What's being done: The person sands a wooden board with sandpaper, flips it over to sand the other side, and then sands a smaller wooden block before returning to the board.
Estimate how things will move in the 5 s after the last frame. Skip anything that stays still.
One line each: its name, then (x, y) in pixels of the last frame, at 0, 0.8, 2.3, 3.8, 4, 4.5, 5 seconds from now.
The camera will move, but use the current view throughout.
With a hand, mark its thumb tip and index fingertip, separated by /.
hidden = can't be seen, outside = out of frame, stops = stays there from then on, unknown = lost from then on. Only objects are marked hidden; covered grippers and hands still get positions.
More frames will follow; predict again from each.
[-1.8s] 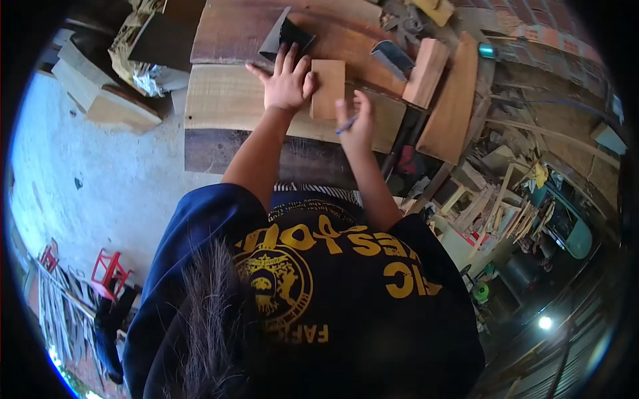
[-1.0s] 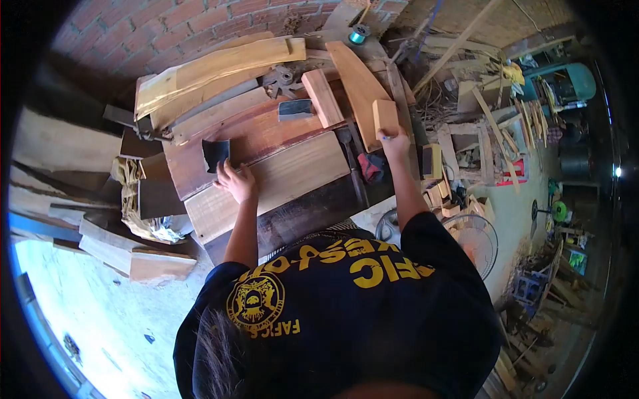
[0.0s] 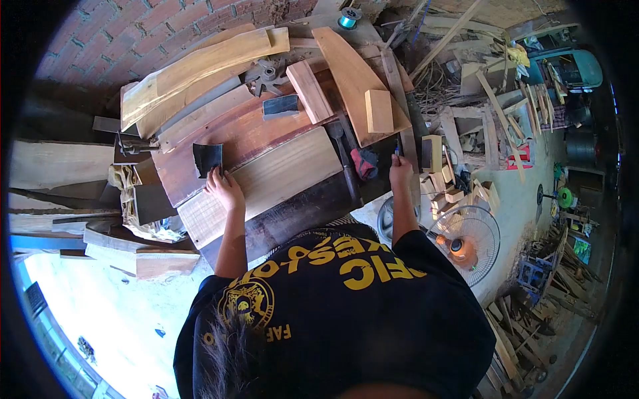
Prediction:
dark sandpaper sheet: (208, 159) (212, 163) (207, 208) (246, 194) (191, 220) (188, 220) (212, 207)
small wooden block: (378, 111) (382, 92) (365, 107) stops
blue pen: (397, 150) (376, 170) hidden hidden hidden hidden hidden
left hand: (225, 172)/(216, 166) (226, 184)/(222, 173) (196, 243)/(195, 240) stops
right hand: (394, 155)/(395, 158) (383, 119)/(380, 98) (213, 234)/(196, 226) (268, 202)/(246, 204) (210, 227)/(194, 230) (209, 226)/(192, 229) (225, 213)/(216, 211)

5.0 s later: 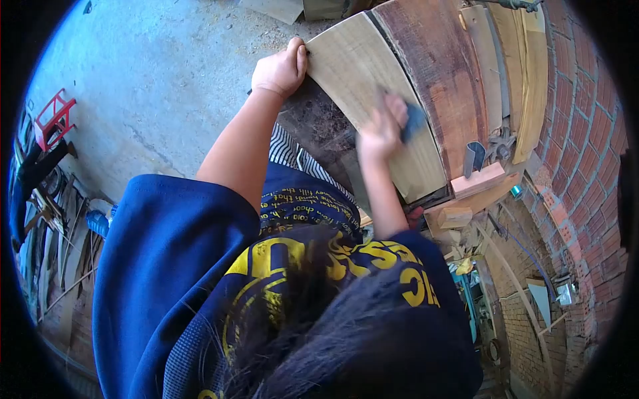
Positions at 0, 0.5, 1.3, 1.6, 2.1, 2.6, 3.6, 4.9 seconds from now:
long pale wooden board: (377, 98) (380, 100) (386, 120) (386, 112) (390, 115) (387, 109) (391, 112) (385, 105)
dark sandpaper sheet: (404, 118) (427, 167) (377, 84) (416, 97) (385, 75) (430, 170) (388, 131) (397, 131)
right hand: (376, 110)/(378, 94) (418, 152)/(429, 142) (350, 74)/(369, 58) (381, 99)/(394, 77) (341, 73)/(369, 49) (407, 146)/(432, 147) (340, 135)/(358, 111) (353, 152)/(365, 121)

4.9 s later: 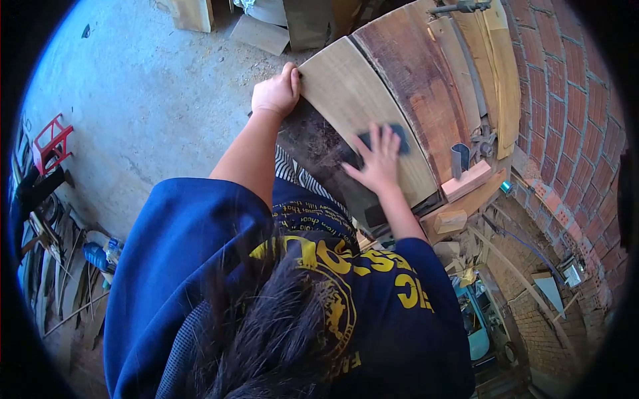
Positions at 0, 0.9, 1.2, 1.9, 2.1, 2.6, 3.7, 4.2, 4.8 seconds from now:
long pale wooden board: (371, 118) (369, 119) (377, 125) (374, 130) (370, 122) (377, 126) (373, 127) (375, 126) (376, 119)
dark sandpaper sheet: (384, 141) (365, 121) (358, 113) (359, 79) (400, 145) (351, 67) (417, 193) (378, 138) (380, 129)

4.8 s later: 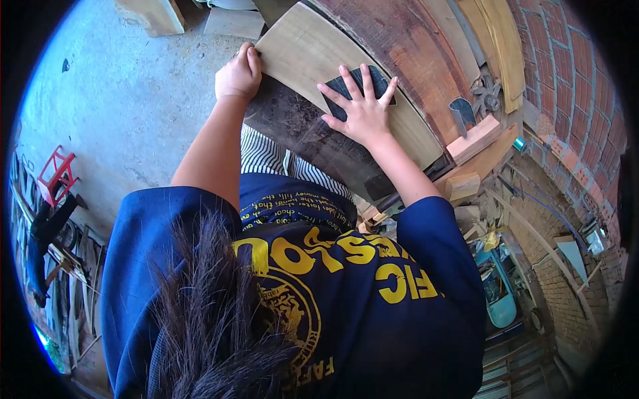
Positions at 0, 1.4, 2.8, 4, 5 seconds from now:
long pale wooden board: (354, 82) (355, 84) (340, 112) (341, 136) (346, 155)
dark sandpaper sheet: (359, 92) (389, 109) (415, 177) (427, 209) (443, 230)
left hand: (254, 50)/(253, 51) (255, 50)/(254, 49) (231, 112)/(230, 104) (214, 101)/(215, 91) (194, 121)/(193, 103)
right hand: (324, 119)/(320, 89) (339, 128)/(368, 89) (436, 182)/(420, 175) (437, 228)/(432, 207) (453, 251)/(453, 224)

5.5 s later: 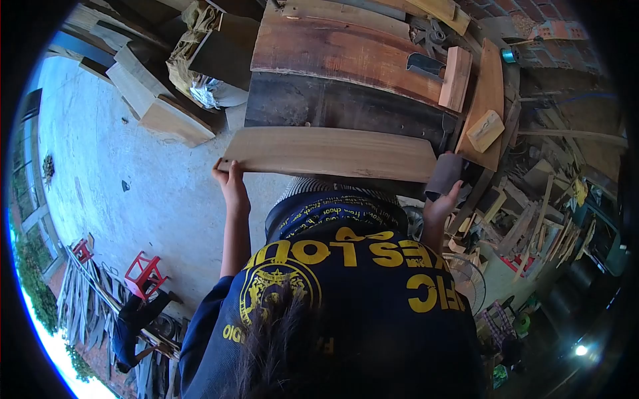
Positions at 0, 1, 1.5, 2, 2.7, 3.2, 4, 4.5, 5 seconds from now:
long pale wooden board: (329, 152) (336, 117) (336, 117) (336, 117) (336, 117) (336, 117) (339, 117) (343, 112) (345, 111)
dark sandpaper sheet: (444, 176) (437, 184) (431, 166) (435, 181) (414, 179) (432, 175) (411, 163) (412, 158) (415, 159)
left hand: (233, 161)/(223, 156) (290, 113)/(284, 95) (406, 170)/(421, 160) (266, 104)/(242, 92) (383, 165)/(403, 160) (344, 131)/(345, 105) (317, 75)/(281, 68) (350, 139)/(362, 96) (349, 95)/(346, 69)
right hand: (463, 180)/(453, 163) (453, 187)/(439, 178) (446, 166)/(440, 155) (447, 185)/(440, 180) (421, 182)/(429, 168) (423, 178)/(436, 164) (390, 165)/(410, 151) (386, 157)/(412, 140) (397, 156)/(407, 143)

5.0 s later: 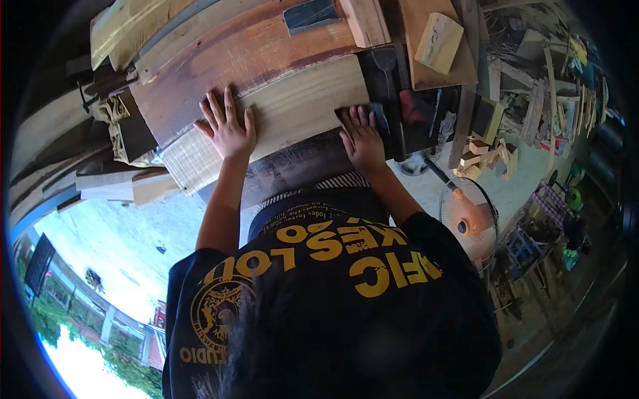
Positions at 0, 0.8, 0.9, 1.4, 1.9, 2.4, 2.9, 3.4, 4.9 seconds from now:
long pale wooden board: (265, 116) (265, 121) (265, 122) (264, 118) (264, 119) (264, 119) (263, 121) (261, 119) (260, 130)
dark sandpaper sheet: (363, 126) (366, 116) (352, 80) (347, 95) (344, 127) (329, 108) (316, 91) (325, 135) (295, 127)
right hand: (341, 135)/(344, 114) (342, 111)/(343, 96) (331, 87)/(333, 72) (324, 103)/(324, 87) (325, 133)/(327, 117) (308, 111)/(310, 96) (296, 100)/(293, 84) (305, 142)/(304, 122) (276, 139)/(269, 116)

